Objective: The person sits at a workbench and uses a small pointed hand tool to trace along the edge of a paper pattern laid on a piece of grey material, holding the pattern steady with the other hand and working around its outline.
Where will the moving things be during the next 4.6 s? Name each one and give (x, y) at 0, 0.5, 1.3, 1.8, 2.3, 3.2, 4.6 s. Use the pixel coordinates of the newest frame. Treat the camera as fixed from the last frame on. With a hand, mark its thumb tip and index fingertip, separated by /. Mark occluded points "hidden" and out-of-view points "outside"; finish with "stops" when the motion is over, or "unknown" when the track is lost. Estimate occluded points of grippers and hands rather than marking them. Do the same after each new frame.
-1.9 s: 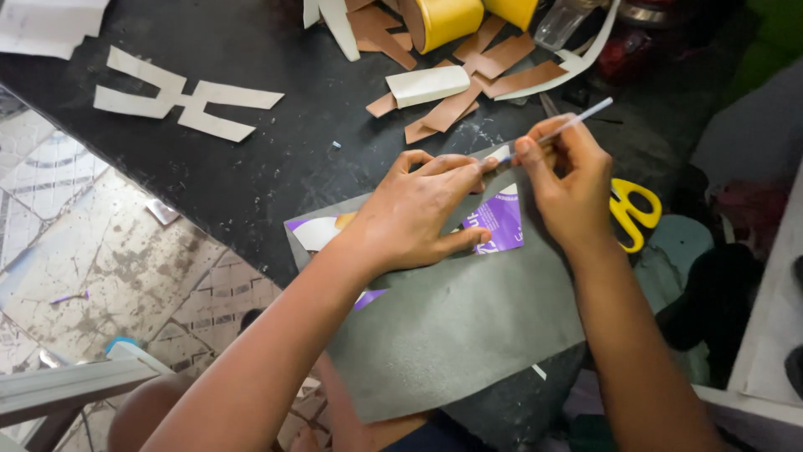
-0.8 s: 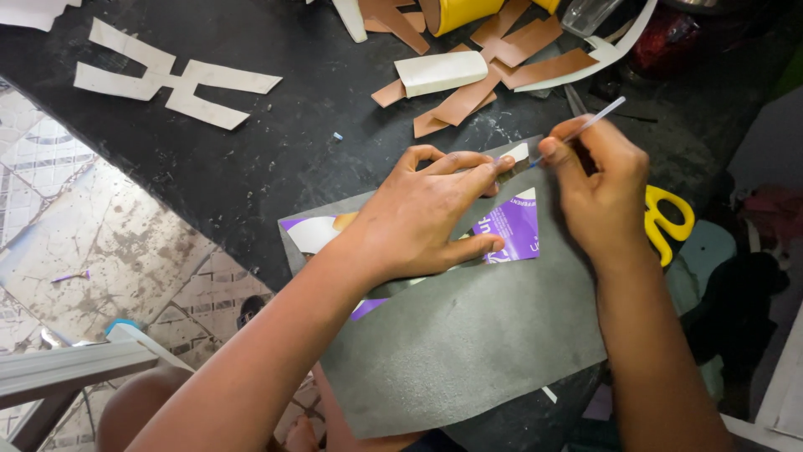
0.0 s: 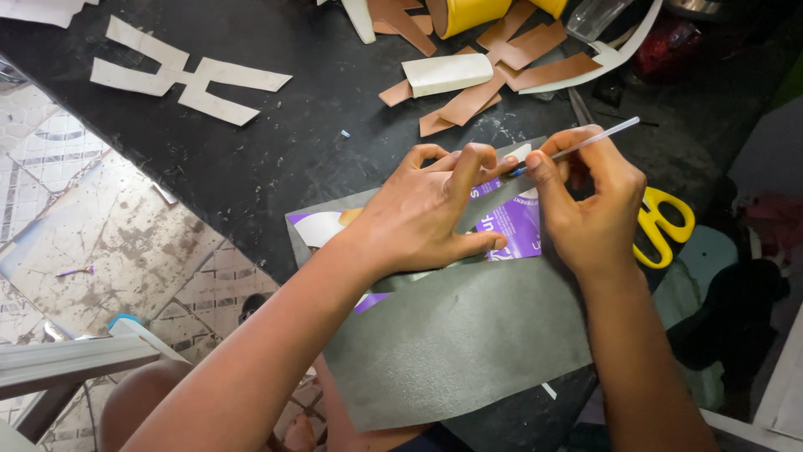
thin translucent pen refill with blue tip: (573, 147) (553, 153) (516, 178) (537, 158) (506, 179) (564, 152) (540, 189)
left hand: (503, 244)/(490, 164) (504, 244)/(497, 151) (502, 244)/(484, 155) (502, 243)/(485, 153) (501, 245)/(487, 150) (504, 244)/(493, 146) (434, 213)/(484, 176)
right hand: (533, 153)/(545, 155) (527, 154)/(532, 157) (494, 178)/(501, 174) (506, 165)/(512, 170) (485, 182)/(490, 179) (544, 145)/(536, 156) (512, 169)/(518, 182)

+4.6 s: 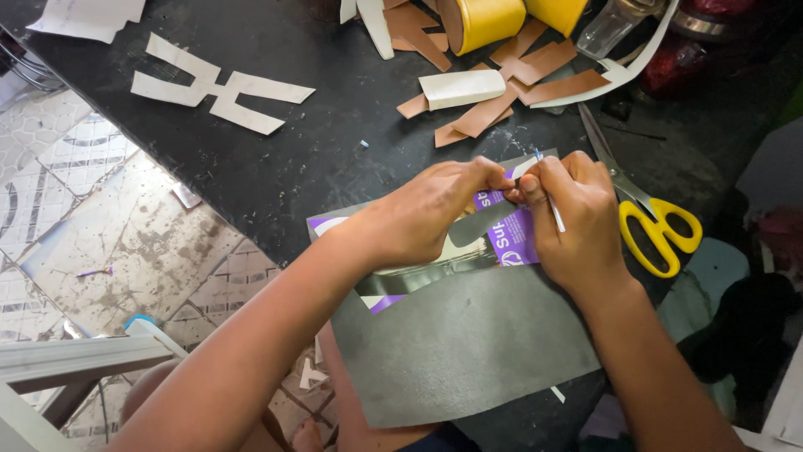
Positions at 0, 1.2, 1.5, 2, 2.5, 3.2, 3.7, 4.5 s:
thin translucent pen refill with blue tip: (550, 195) (570, 181) (565, 191) (530, 185) (516, 186) (487, 203) stops
left hand: (447, 216)/(496, 181) (459, 212)/(480, 201) (459, 212)/(478, 205) (466, 215)/(475, 207) (466, 217)/(474, 207) (469, 211)/(462, 176) (465, 210)/(461, 170) (473, 202)/(466, 180)
right hand: (523, 175)/(529, 187) (548, 167)/(522, 165) (522, 183)/(521, 183) (501, 183)/(506, 193) (493, 185)/(498, 193) (463, 203)/(465, 206) (462, 203)/(465, 208) (455, 211)/(458, 211)

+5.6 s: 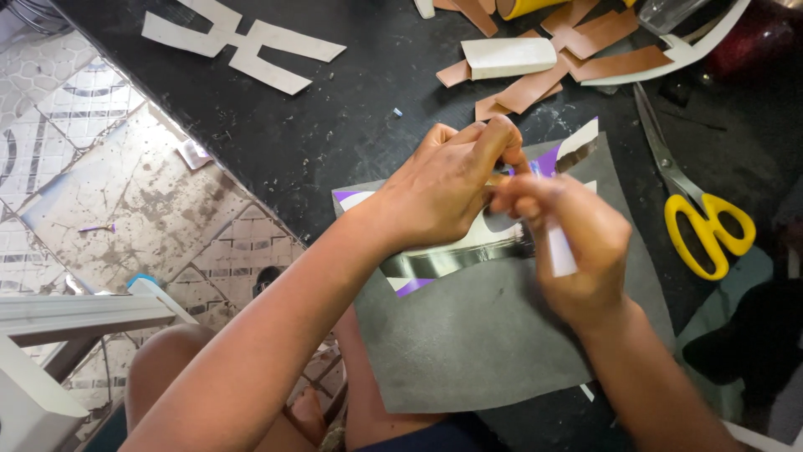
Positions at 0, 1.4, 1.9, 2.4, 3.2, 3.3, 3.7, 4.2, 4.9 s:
thin translucent pen refill with blue tip: (550, 216) (553, 236) (580, 195) (551, 199) (540, 203) (538, 201) (533, 201) (531, 199) (537, 197)
left hand: (503, 184)/(510, 151) (496, 207)/(501, 181) (488, 229)/(494, 182) (485, 233)/(486, 175) (483, 230)/(486, 173) stops
right hand: (518, 198)/(508, 187) (497, 232)/(528, 219) (538, 188)/(509, 178) (504, 210)/(505, 202) (507, 215)/(503, 207) (506, 216)/(505, 211) (504, 217)/(503, 217) (501, 213)/(501, 212) (498, 214)/(500, 208)

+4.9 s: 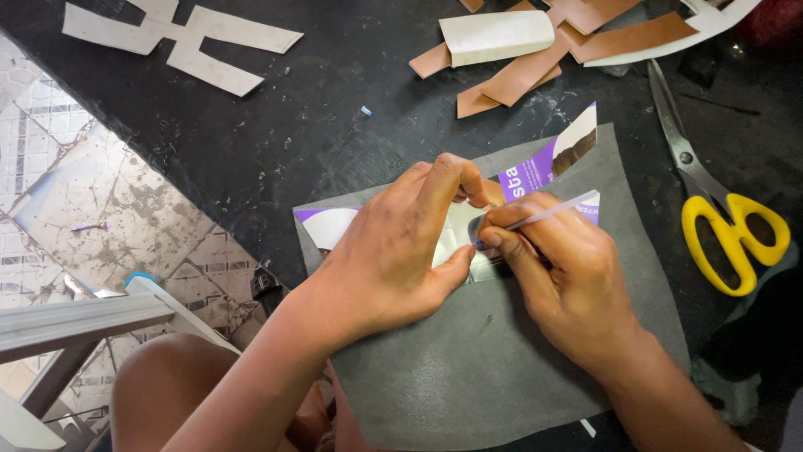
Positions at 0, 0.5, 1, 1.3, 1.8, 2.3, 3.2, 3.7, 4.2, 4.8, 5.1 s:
thin translucent pen refill with blue tip: (537, 217) (621, 178) (619, 164) (612, 180) (563, 195) (557, 205) (554, 210) (568, 195) (582, 179) stops
left hand: (471, 251)/(468, 188) (467, 254)/(482, 231) (467, 261)/(501, 250) (464, 259)/(501, 245) (467, 262)/(494, 256) (468, 255)/(503, 247) (462, 252)/(505, 244) (456, 253)/(517, 231) (454, 252)/(519, 231) stops
right hand: (490, 237)/(492, 231) (552, 202)/(541, 208) (571, 180)/(555, 189) (548, 201)/(545, 195) (516, 220)/(521, 215) (511, 219)/(518, 214) (521, 212)/(530, 210) (529, 201)/(536, 196) (543, 187)/(549, 183) (552, 186)/(555, 181) (551, 184)/(555, 183)

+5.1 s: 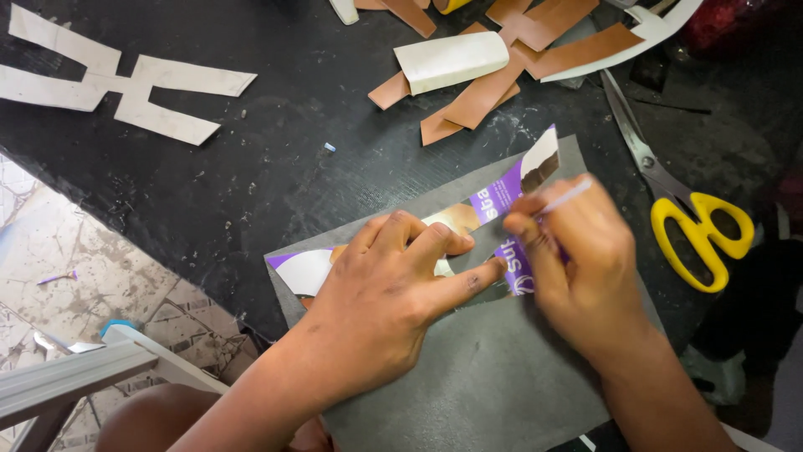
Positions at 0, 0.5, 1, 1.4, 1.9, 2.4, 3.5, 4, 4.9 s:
thin translucent pen refill with blue tip: (547, 207) (557, 198) (553, 204) (581, 184) (584, 185) (584, 186) (578, 187) (591, 178) (615, 169)
left hand: (428, 293)/(497, 269) (428, 293)/(497, 270) (426, 293)/(499, 269) (428, 293)/(498, 272) (462, 299)/(499, 279) (499, 290)/(494, 282) (483, 279)/(535, 245) (482, 278)/(538, 243) (488, 277)/(549, 241)
right hand: (519, 216)/(523, 214) (519, 209)/(529, 206) (517, 214)/(527, 211) (537, 196)/(548, 201) (539, 195)/(550, 197) (539, 198)/(550, 199) (535, 208)/(540, 202) (547, 194)/(556, 196) (568, 185)/(575, 187)

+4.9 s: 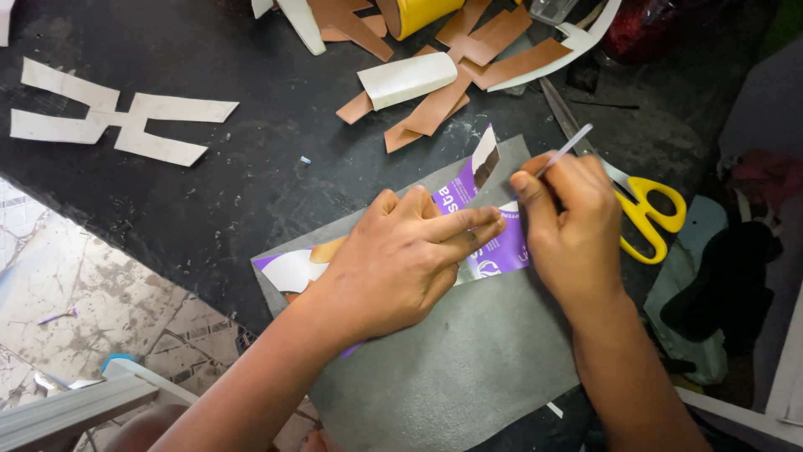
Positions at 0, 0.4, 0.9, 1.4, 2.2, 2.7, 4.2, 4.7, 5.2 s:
thin translucent pen refill with blue tip: (553, 161) (547, 166) (547, 163) (546, 159) (554, 172) (561, 169) (568, 179) (567, 206) (567, 235)
left hand: (453, 264)/(502, 227) (452, 263)/(500, 229) (451, 268)/(511, 234) (462, 281)/(501, 250) (464, 273)/(507, 240) (462, 274)/(507, 240) (470, 271)/(516, 242) stops
right hand: (516, 178)/(523, 180) (514, 178)/(520, 181) (518, 179)/(525, 184) (515, 181)/(524, 183) (522, 187)/(528, 185) (526, 183)/(533, 185) (532, 197)/(536, 195) (529, 227)/(536, 226) (530, 243)/(536, 238)

